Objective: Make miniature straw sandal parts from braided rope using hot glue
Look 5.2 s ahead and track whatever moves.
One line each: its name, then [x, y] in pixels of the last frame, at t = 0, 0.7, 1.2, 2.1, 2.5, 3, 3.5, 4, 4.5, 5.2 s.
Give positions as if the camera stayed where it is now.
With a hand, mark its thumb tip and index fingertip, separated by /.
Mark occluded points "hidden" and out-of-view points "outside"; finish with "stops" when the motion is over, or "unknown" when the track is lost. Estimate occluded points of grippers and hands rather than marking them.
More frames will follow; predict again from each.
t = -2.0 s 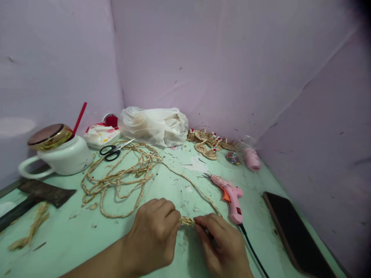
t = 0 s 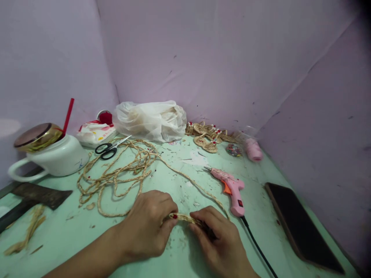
braided straw rope: [185, 219] [186, 223] [186, 224] [183, 222] [184, 220] [184, 222] [185, 220] [186, 222] [187, 223] [192, 217]
left hand: [173, 217]/[176, 219] [177, 226]/[182, 227] [177, 223]/[182, 229] [176, 223]/[177, 227] [178, 221]/[179, 226] [179, 222]/[181, 227] [180, 224]/[183, 231] [179, 225]/[181, 228] [179, 223]/[182, 228] [182, 217]/[185, 219]
right hand: [195, 225]/[189, 220] [195, 227]/[188, 227] [191, 228]/[186, 226] [192, 227]/[188, 227] [193, 225]/[189, 230] [190, 227]/[186, 229] [189, 225]/[187, 231] [194, 226]/[191, 229] [198, 230]/[194, 229] [204, 220]/[198, 213]

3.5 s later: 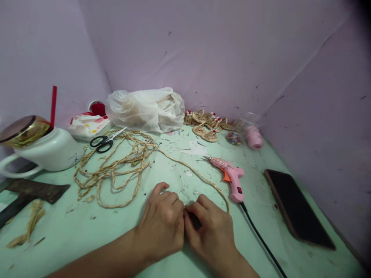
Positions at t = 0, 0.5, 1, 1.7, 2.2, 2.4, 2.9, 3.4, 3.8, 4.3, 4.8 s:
braided straw rope: [185, 208] [186, 210] [187, 211] [192, 205] [187, 195] [187, 196] [197, 213] [171, 186] [169, 183] [169, 181] [172, 185]
left hand: [180, 212]/[183, 219] [179, 213]/[181, 216] [178, 212]/[182, 216] [181, 206]/[185, 208] [182, 203]/[181, 207] [183, 202]/[182, 206] [199, 222]/[192, 228] [180, 187]/[174, 191] [179, 188]/[173, 195] [175, 185]/[170, 192] [179, 187]/[173, 192]
right hand: [189, 213]/[187, 219] [194, 214]/[191, 216] [197, 217]/[194, 217] [204, 208]/[197, 202] [230, 201]/[231, 226] [217, 200]/[211, 204] [204, 205]/[199, 205] [232, 179]/[234, 183] [230, 176]/[234, 185] [226, 196]/[219, 184] [230, 193]/[220, 193]

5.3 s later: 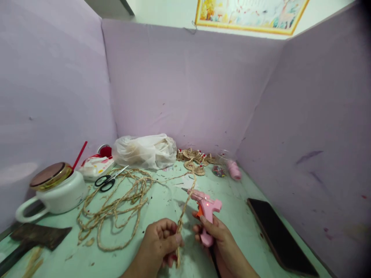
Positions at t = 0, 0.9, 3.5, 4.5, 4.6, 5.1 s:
braided straw rope: [179, 229] [173, 220] [174, 224] stops
pink hot glue gun: [206, 207] hidden [218, 229] [216, 231] stops
left hand: [185, 232]/[178, 237] [177, 219]/[173, 226] [179, 219]/[176, 226] [179, 219]/[176, 226] [178, 218]/[176, 225] [177, 217]/[175, 222]

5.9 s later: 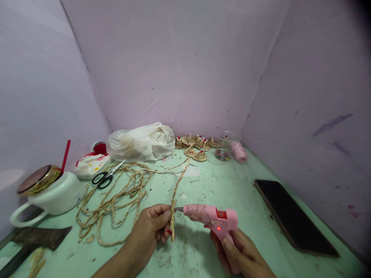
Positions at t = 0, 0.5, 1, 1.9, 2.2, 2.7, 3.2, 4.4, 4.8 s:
braided straw rope: [173, 216] [172, 215] [171, 214] [166, 211] [167, 213] [168, 214] [167, 215] [167, 214] [166, 212]
pink hot glue gun: [219, 219] [217, 222] [215, 224] [225, 206] [217, 216] [215, 220] [214, 222] [214, 226] [216, 223]
left hand: [175, 209]/[175, 216] [174, 207]/[174, 213] [174, 208]/[174, 212] [169, 206]/[168, 207] [169, 208]/[167, 207] [170, 209]/[168, 207] [170, 209]/[169, 209] [170, 209]/[168, 206] [167, 207]/[167, 205]
right hand: [221, 234]/[206, 235] [220, 237]/[202, 232] [218, 240]/[200, 231] [227, 212]/[217, 221] [219, 231]/[213, 242] [217, 234]/[212, 244] [216, 237]/[212, 241] [216, 240]/[208, 235] [221, 231]/[214, 242]

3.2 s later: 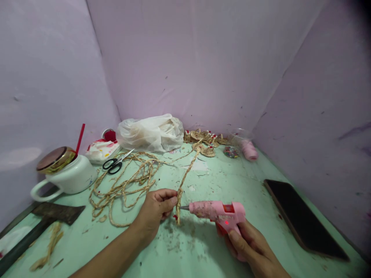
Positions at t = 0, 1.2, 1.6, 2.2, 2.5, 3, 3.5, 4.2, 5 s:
braided straw rope: [179, 204] [177, 203] [176, 201] [185, 224] [194, 236] [190, 225] [188, 223] [185, 214] [190, 216]
pink hot glue gun: [225, 215] [225, 218] [227, 216] [230, 180] stops
left hand: [182, 199]/[179, 198] [182, 198]/[178, 196] [179, 196]/[177, 195] [190, 214]/[187, 216] [201, 228]/[194, 233] [194, 217]/[189, 223] [193, 214]/[189, 220] [189, 209]/[183, 213] [191, 216]/[185, 221]
right hand: [227, 229]/[220, 233] [228, 231]/[217, 227] [233, 224]/[224, 233] [233, 178]/[233, 178] [218, 203]/[200, 193] [209, 214]/[200, 213] [204, 229]/[196, 231] [190, 242]/[187, 214] [200, 227]/[190, 213]

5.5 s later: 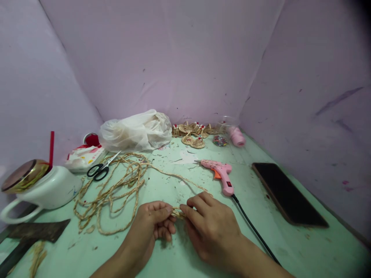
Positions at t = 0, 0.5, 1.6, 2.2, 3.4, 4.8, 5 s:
braided straw rope: [178, 213] [174, 215] [177, 216] [180, 204] [147, 186] [163, 207] [171, 185]
left hand: [177, 207]/[174, 216] [177, 206]/[171, 215] [178, 209]/[168, 211] [174, 197]/[172, 207] [145, 186]/[146, 190] [162, 200]/[164, 213] [164, 202]/[174, 198]
right hand: [190, 220]/[182, 216] [190, 219]/[178, 214] [190, 225]/[182, 226] [190, 210]/[184, 205] [192, 233]/[181, 234] [168, 198]/[169, 194] [179, 180]/[179, 176]

